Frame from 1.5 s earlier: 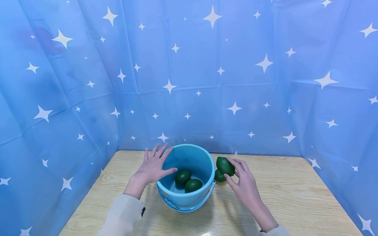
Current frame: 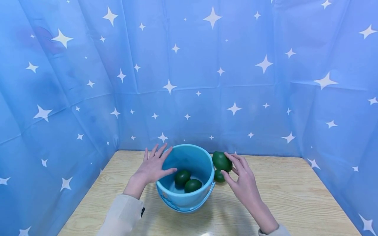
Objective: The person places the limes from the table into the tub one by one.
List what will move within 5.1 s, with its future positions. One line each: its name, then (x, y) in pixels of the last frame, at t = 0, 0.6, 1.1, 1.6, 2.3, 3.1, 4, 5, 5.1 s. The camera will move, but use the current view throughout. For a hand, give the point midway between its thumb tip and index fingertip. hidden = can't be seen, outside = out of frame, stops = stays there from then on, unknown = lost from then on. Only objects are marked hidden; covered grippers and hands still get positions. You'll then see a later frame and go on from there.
green lime: (222, 161) (219, 160) (213, 160) (208, 162) (175, 188) stops
right hand: (228, 163) (224, 162) (219, 162) (214, 163) (216, 164) (223, 164) (224, 165) (224, 169) (224, 169)

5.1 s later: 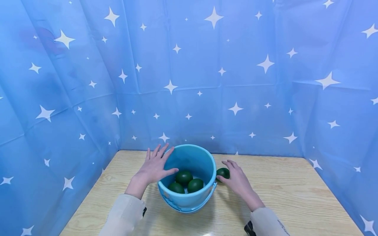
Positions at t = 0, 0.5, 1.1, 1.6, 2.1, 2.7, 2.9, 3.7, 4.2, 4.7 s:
green lime: (223, 174) (223, 174) (222, 174) (222, 175) (222, 175) (226, 174) (226, 174) (226, 172) (227, 169) (228, 167)

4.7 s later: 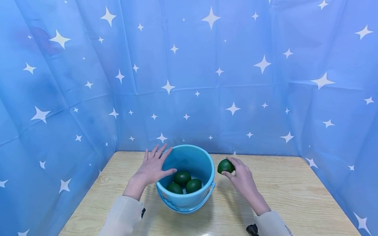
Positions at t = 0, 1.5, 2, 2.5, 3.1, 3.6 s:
green lime: (226, 167) (225, 159) (225, 157) (223, 157) (220, 157) hidden
right hand: (229, 165) (229, 158) (228, 157) (227, 157) (224, 157) unknown

